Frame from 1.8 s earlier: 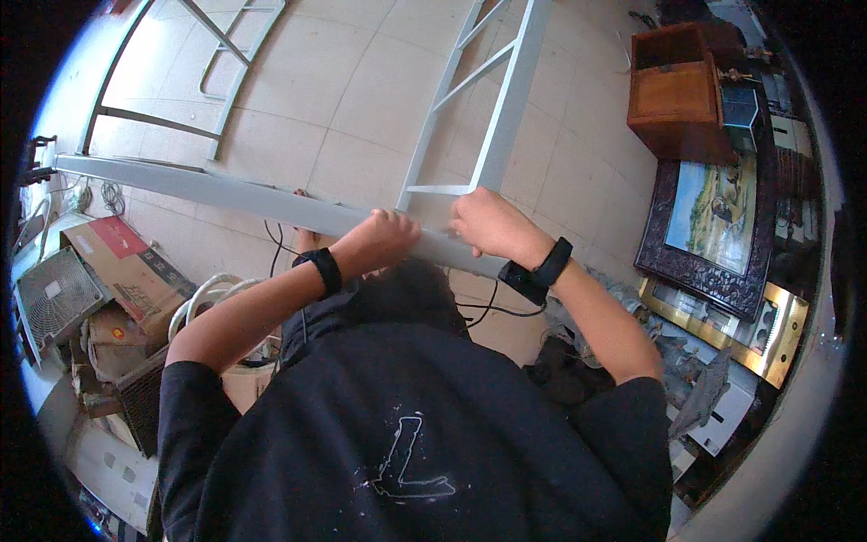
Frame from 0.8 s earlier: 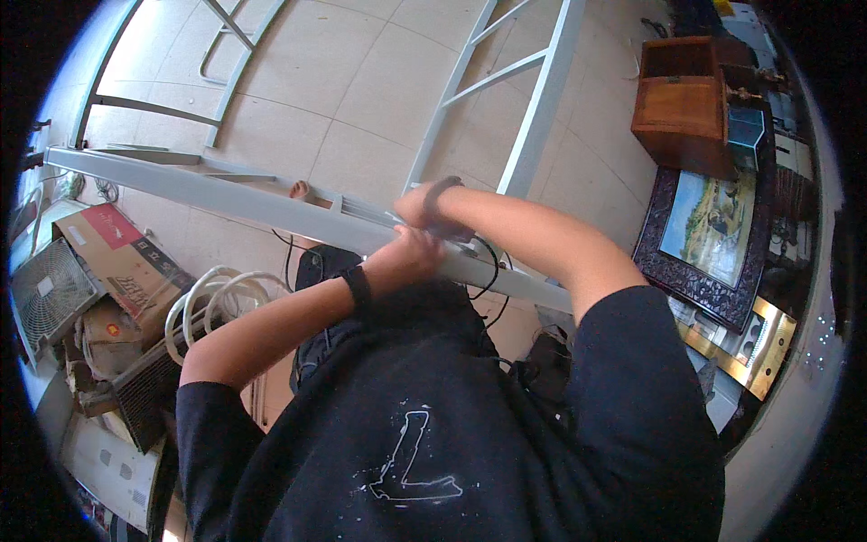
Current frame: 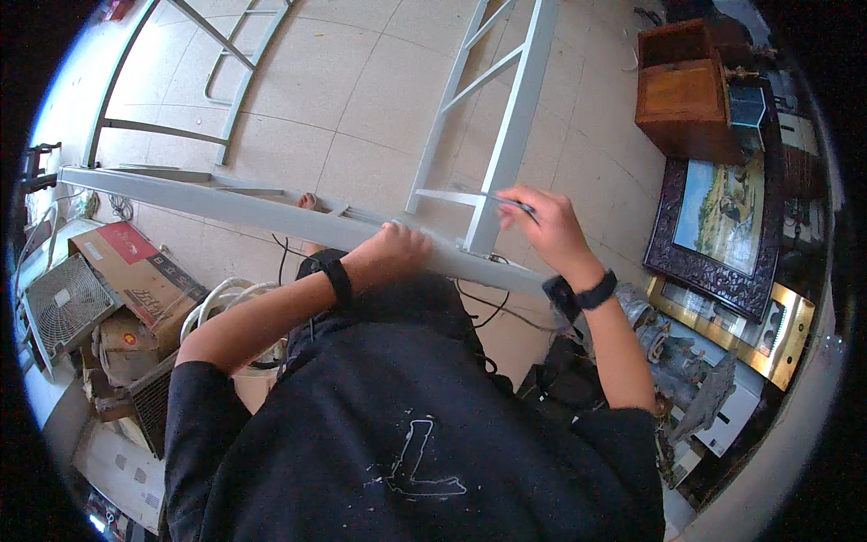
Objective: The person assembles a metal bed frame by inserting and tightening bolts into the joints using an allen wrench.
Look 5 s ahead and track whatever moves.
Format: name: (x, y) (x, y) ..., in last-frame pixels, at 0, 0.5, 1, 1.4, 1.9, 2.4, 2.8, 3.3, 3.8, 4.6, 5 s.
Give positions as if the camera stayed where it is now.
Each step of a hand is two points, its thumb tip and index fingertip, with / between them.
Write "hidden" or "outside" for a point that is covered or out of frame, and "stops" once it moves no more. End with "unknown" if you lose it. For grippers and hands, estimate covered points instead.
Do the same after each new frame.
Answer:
black open-end wrench: (512, 205) (497, 250) hidden hidden hidden hidden hidden hidden (446, 128) (497, 259) hidden
silver combination wrench: hidden hidden hidden hidden hidden hidden (387, 224) (385, 225) (398, 227) (419, 232) (413, 234)
right hand: (506, 206)/(502, 200) (493, 254)/(491, 252) (469, 271)/(469, 268) (464, 246)/(476, 249) (417, 230)/(420, 230) (428, 221)/(436, 209) (411, 228)/(422, 219) (416, 230)/(427, 228) (437, 114)/(440, 125) (504, 258)/(495, 253) (477, 282)/(476, 273)

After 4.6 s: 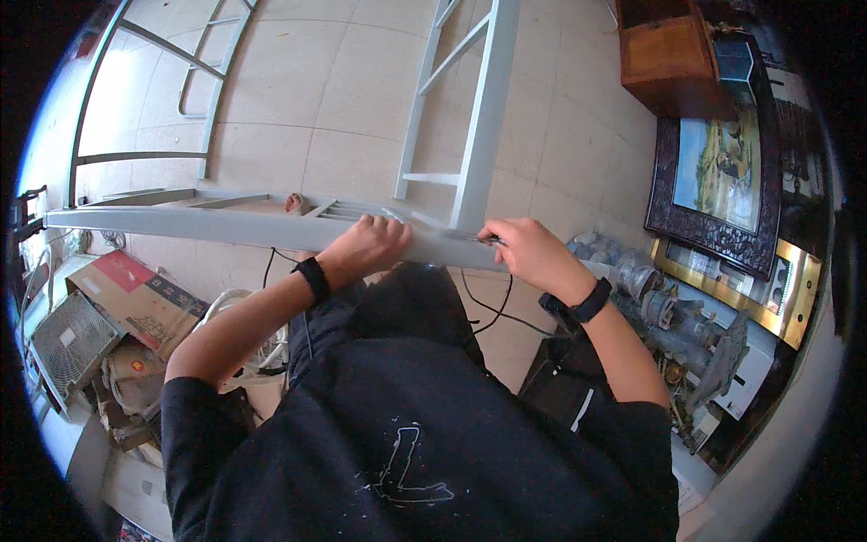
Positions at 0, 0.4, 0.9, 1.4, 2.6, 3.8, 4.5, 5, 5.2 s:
black open-end wrench: (488, 241) hidden hidden hidden (471, 229) (420, 213) (480, 221) (465, 225) (464, 230)
silver combination wrench: (404, 221) (398, 223) (389, 220) (384, 217) (376, 219) hidden (388, 216) hidden hidden
left hand: (399, 257)/(400, 224) (399, 246)/(403, 226) (405, 246)/(409, 227) (411, 246)/(409, 229) (408, 246)/(404, 231) (416, 242)/(410, 232) (407, 251)/(409, 232) (400, 251)/(400, 230) (409, 246)/(406, 231)
right hand: (494, 240)/(485, 236) (469, 267)/(467, 258) (471, 246)/(475, 247) (467, 245)/(472, 248) (440, 215)/(458, 239) (367, 183)/(388, 191) (492, 190)/(504, 218) (468, 205)/(482, 220) (467, 221)/(483, 228)

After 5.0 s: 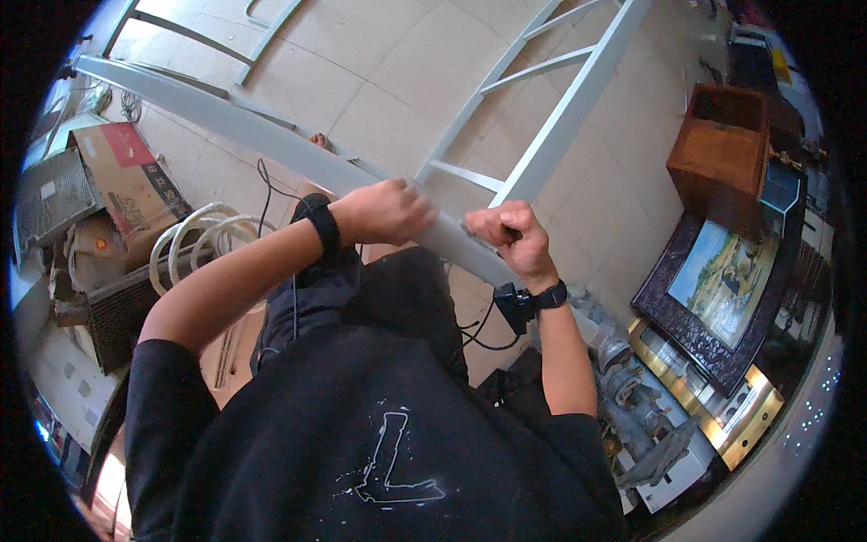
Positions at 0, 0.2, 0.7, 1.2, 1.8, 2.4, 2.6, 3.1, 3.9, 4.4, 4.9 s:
black open-end wrench: (496, 232) (493, 236) (502, 248) (500, 244) (476, 227) (466, 211) (467, 207) (461, 194) (449, 167) (502, 221) (493, 233)
left hand: (412, 231)/(421, 210) (424, 230)/(427, 213) (431, 226)/(436, 211) (429, 224)/(427, 212) (434, 222)/(429, 213) (436, 222)/(434, 210) (438, 221)/(440, 207) (447, 223)/(445, 213) (439, 228)/(437, 213) (417, 228)/(428, 209) (415, 225)/(417, 211)
right hand: (509, 213)/(513, 234) (502, 229)/(511, 242) (533, 247)/(543, 262) (533, 235)/(535, 259) (473, 186)/(491, 216) (437, 152)/(450, 173) (431, 152)/(440, 170) (434, 165)/(442, 177) (422, 94)/(446, 123) (547, 210)/(542, 218) (503, 226)/(505, 237)

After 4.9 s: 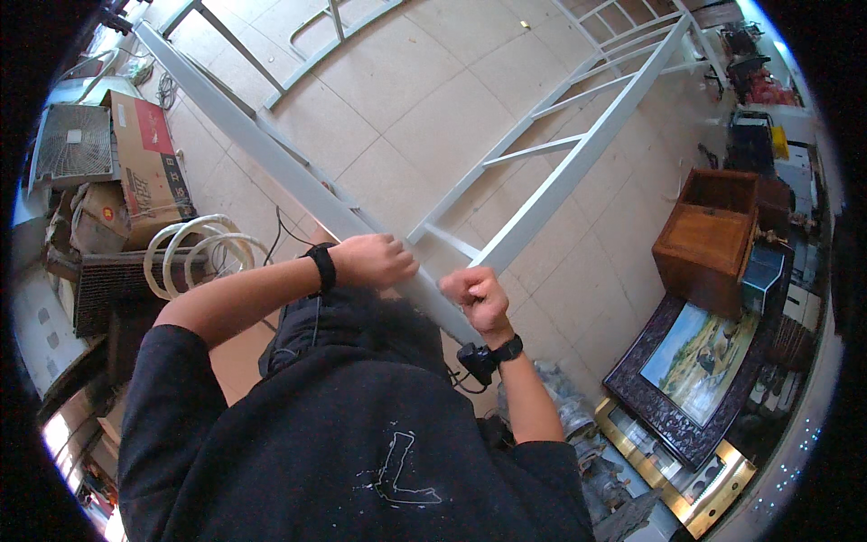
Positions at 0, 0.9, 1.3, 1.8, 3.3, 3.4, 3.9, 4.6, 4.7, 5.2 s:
silver combination wrench: hidden hidden hidden hidden hidden hidden hidden (397, 236) (378, 235) (295, 233)
left hand: (398, 276)/(402, 264) (402, 279)/(402, 266) (396, 274)/(401, 265) (401, 269)/(405, 261) (406, 272)/(412, 261) (414, 275)/(421, 262) (420, 273)/(424, 262) (395, 273)/(426, 270) (391, 273)/(424, 269) (359, 284)/(385, 273)
right hand: (473, 288)/(473, 298) (440, 261)/(454, 280) (408, 243)/(414, 248) (411, 226)/(422, 244) (404, 214)/(410, 230) (412, 216)/(416, 226) (418, 215)/(427, 227) (461, 334)/(459, 354) (427, 330)/(424, 347) (392, 313)/(393, 321)

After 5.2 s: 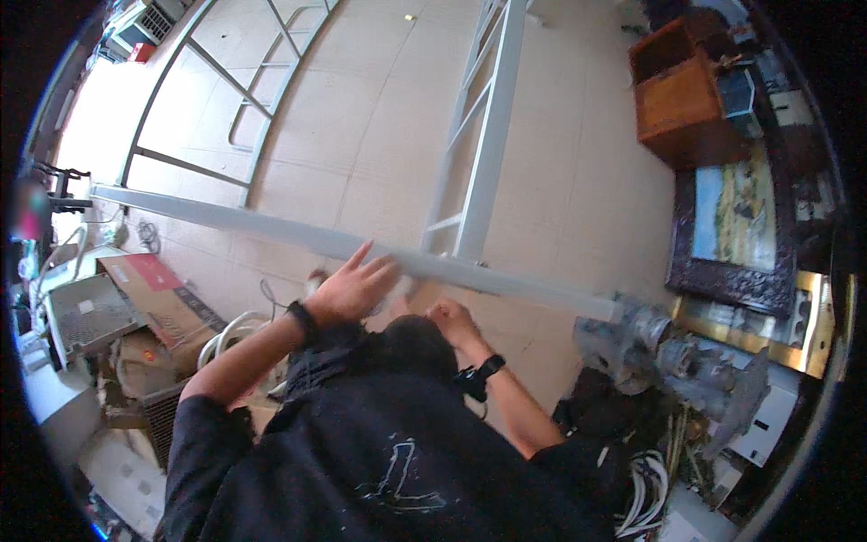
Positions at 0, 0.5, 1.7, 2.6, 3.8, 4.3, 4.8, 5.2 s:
black open-end wrench: hidden hidden (144, 179) (120, 205) (129, 195) (113, 170) (116, 174) (125, 182)
silver combination wrench: (308, 284) (258, 314) (113, 219) (116, 213) (114, 207) (121, 200) (128, 194) (130, 191)
left hand: (379, 294)/(395, 272) (249, 286)/(258, 298) (120, 220)/(118, 218) (125, 222)/(123, 217) (123, 214)/(122, 211) (131, 216)/(130, 191) stops
right hand: (425, 308)/(431, 315) (368, 298)/(376, 308) (140, 159)/(144, 168) (126, 176)/(125, 186) (133, 163)/(134, 173) (115, 145)/(119, 166) (117, 155)/(123, 176) (127, 168)/(130, 186)

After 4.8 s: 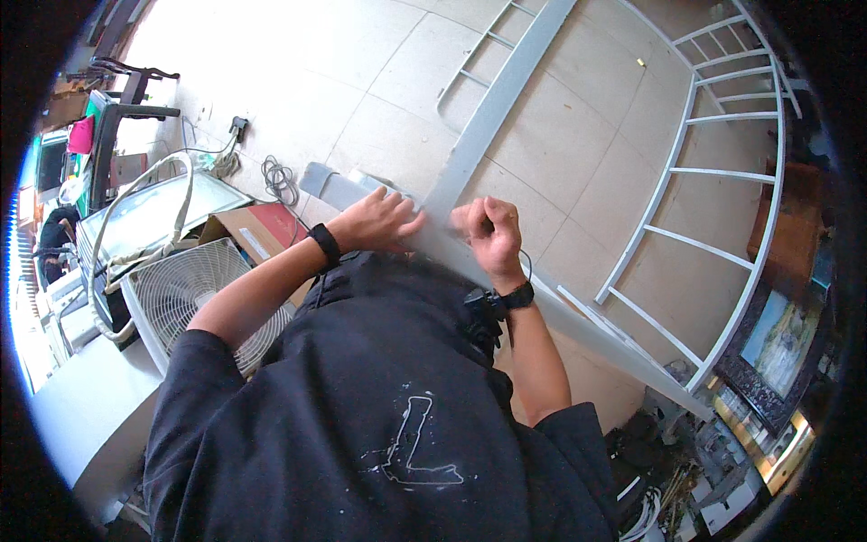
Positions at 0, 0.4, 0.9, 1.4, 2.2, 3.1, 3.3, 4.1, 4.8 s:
black open-end wrench: (474, 225) (478, 238) (481, 251) (458, 231) (477, 244) (470, 236) (497, 234) (470, 245) (464, 244)
silver combination wrench: (393, 201) (401, 199) (409, 210) (415, 209) (413, 209) (412, 210) stops
left hand: (398, 250)/(425, 213) (398, 241)/(424, 215) (406, 227)/(427, 214) (416, 232)/(428, 215) (408, 234)/(422, 219) (409, 228)/(422, 222) (409, 225)/(422, 220) (403, 244)/(420, 222) (405, 240)/(418, 221)
right hand: (492, 195)/(486, 234) (505, 228)/(479, 242) (487, 256)/(483, 246) (472, 238)/(477, 239) (488, 249)/(473, 242) (493, 251)/(487, 235) (522, 250)/(508, 236) (480, 253)/(464, 244) (476, 252)/(459, 243)

